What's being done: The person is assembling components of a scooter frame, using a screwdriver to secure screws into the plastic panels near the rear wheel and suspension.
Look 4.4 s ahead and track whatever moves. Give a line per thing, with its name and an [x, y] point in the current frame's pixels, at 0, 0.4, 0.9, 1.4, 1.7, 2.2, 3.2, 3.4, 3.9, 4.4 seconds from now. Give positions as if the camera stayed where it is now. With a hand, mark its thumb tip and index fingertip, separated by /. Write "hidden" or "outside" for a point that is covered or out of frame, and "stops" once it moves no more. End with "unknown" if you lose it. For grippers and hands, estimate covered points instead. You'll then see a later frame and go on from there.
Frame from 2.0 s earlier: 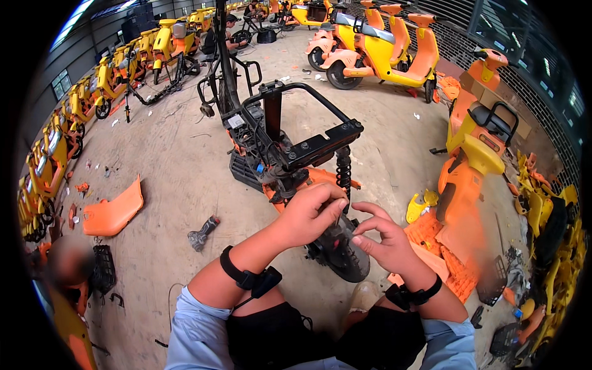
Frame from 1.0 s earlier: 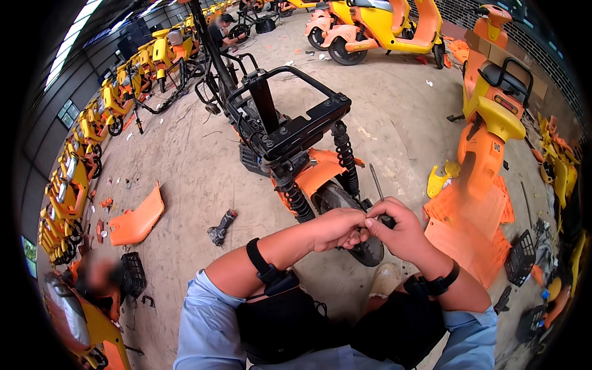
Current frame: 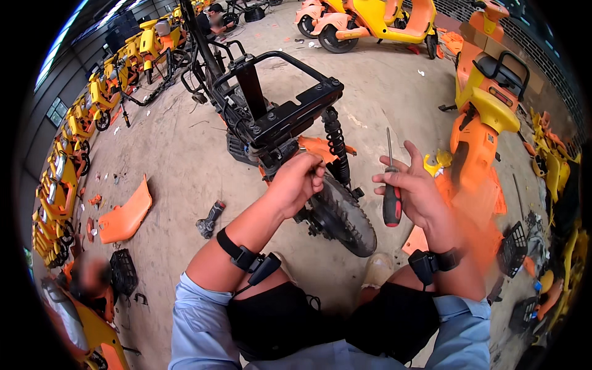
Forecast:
black and red screwdriver: [392, 185] [359, 192] [363, 193] [363, 193] [364, 192] [351, 186] [336, 179] [337, 180] [336, 178] [335, 175]
small metal screw: hidden hidden [313, 151] [314, 153] [313, 155] [304, 144] [297, 138] stops
left hand: [318, 157]/[320, 165] [302, 148]/[307, 153] [307, 147]/[312, 152] [309, 150]/[312, 156] [310, 152]/[311, 157] [298, 141]/[305, 148] [292, 138]/[298, 141] [293, 138]/[297, 143] [293, 138]/[297, 142] [307, 146]/[320, 150]
right hand: [384, 184]/[396, 154] [363, 206]/[362, 195] [365, 211]/[366, 187] [368, 213]/[369, 188] [374, 211]/[373, 186] [357, 201]/[355, 182] [342, 195]/[346, 174] unknown

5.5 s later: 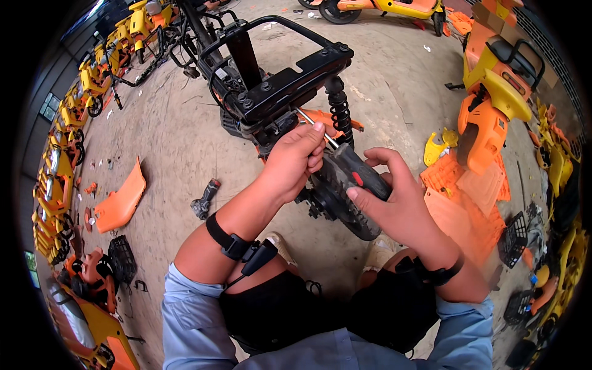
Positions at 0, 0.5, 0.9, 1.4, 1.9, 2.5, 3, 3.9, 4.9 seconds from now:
left hand: [319, 122]/[335, 133] [315, 120]/[331, 133] [315, 115]/[331, 131] [315, 114]/[331, 130] [312, 113]/[327, 130] [312, 114]/[326, 130] [311, 113]/[324, 129] stops
right hand: [361, 181]/[368, 158] [366, 173]/[360, 167] [373, 164]/[358, 165] [369, 165]/[361, 160] [368, 167]/[354, 165] [370, 167]/[356, 161] [366, 175]/[359, 166] [365, 181]/[352, 173] [369, 172]/[352, 169]

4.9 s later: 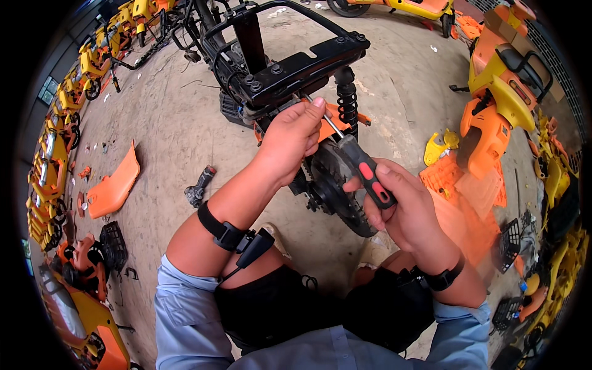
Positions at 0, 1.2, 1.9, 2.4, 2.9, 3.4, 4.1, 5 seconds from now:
black and red screwdriver: [352, 151] [351, 148] [355, 147] [353, 149] [355, 146] [354, 146] [354, 147] [388, 156]
left hand: [320, 99]/[329, 119] [322, 96]/[329, 115] [326, 93]/[332, 116] [326, 95]/[334, 118] [324, 93]/[334, 114] [324, 91]/[332, 114] [326, 89]/[331, 110] [317, 127]/[330, 120]
right hand: [380, 168]/[361, 164] [368, 166]/[364, 156] [366, 158]/[361, 157] [355, 161]/[356, 156] [354, 165]/[363, 147] [357, 153]/[353, 158] [349, 163]/[361, 143] [390, 164]/[383, 162]

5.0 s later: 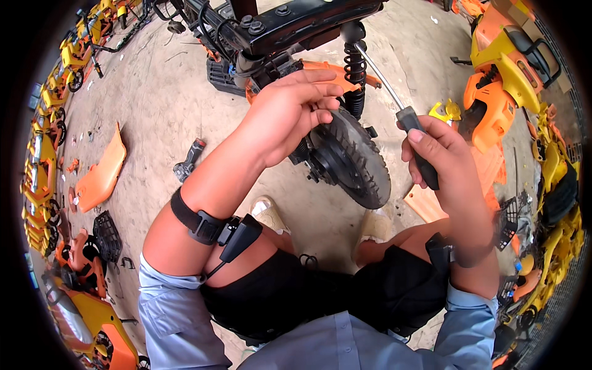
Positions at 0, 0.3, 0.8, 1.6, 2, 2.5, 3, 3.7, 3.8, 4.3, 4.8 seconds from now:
black and red screwdriver: [409, 121] [403, 125] [413, 127] [404, 129] [398, 132] [396, 133] [396, 139] [402, 136] [401, 132] [383, 110] [382, 105]
small metal screw: hidden hidden hidden [335, 94] [329, 84] [329, 72] [323, 84] [324, 81] [325, 75] [332, 50] [331, 47]
left hand: [320, 84]/[335, 77] [318, 84]/[329, 72] [323, 77]/[330, 78] [324, 84]/[332, 88] [326, 77]/[335, 84] [317, 68]/[326, 75] [319, 71]/[322, 82] [319, 71]/[324, 79] [318, 64]/[326, 74] [325, 43]/[339, 46] [326, 42]/[337, 43]
right hand: [413, 131]/[401, 128] [402, 138]/[396, 133] [412, 147]/[407, 134] [406, 146]/[401, 140] [402, 151]/[396, 142] [401, 160]/[402, 137] [403, 163]/[402, 142] [407, 159]/[410, 134] [407, 156]/[410, 130] [388, 129]/[391, 115] [391, 122]/[397, 105]

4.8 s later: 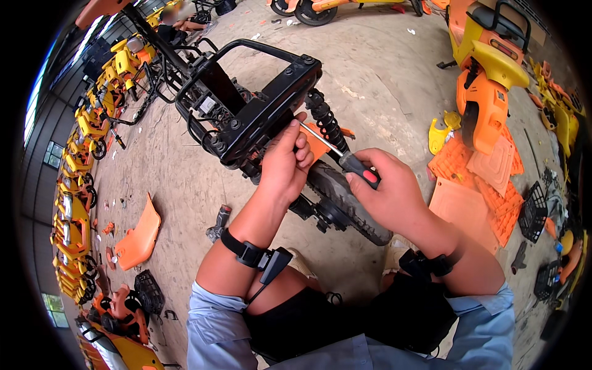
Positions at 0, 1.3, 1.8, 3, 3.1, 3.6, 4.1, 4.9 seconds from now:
black and red screwdriver: [349, 162] [347, 157] [351, 156] [346, 148] [348, 161] stops
left hand: [294, 122]/[305, 116] [308, 123]/[323, 133] [315, 126]/[332, 134] [310, 121]/[326, 128] stops
right hand: [354, 177]/[360, 159] [371, 189]/[368, 158] [369, 180]/[371, 160] [366, 169]/[364, 161] [363, 188]/[370, 161] [357, 180]/[364, 162] stops

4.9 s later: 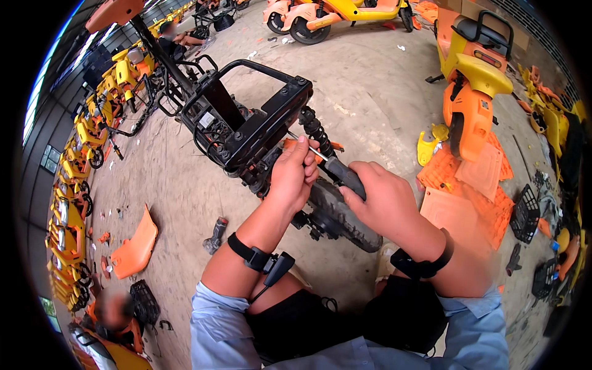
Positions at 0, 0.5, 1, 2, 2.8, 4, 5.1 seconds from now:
left hand: [302, 136]/[316, 144] [302, 135]/[315, 144] [301, 136]/[316, 142] [299, 136]/[312, 142] [298, 134]/[310, 141] [293, 137]/[305, 141] [293, 135]/[303, 142]
right hand: [345, 185]/[355, 172] [347, 186]/[353, 169] [345, 183]/[349, 174] [347, 186]/[353, 164] [340, 174]/[343, 172] [333, 181]/[343, 167] [333, 184]/[343, 174]

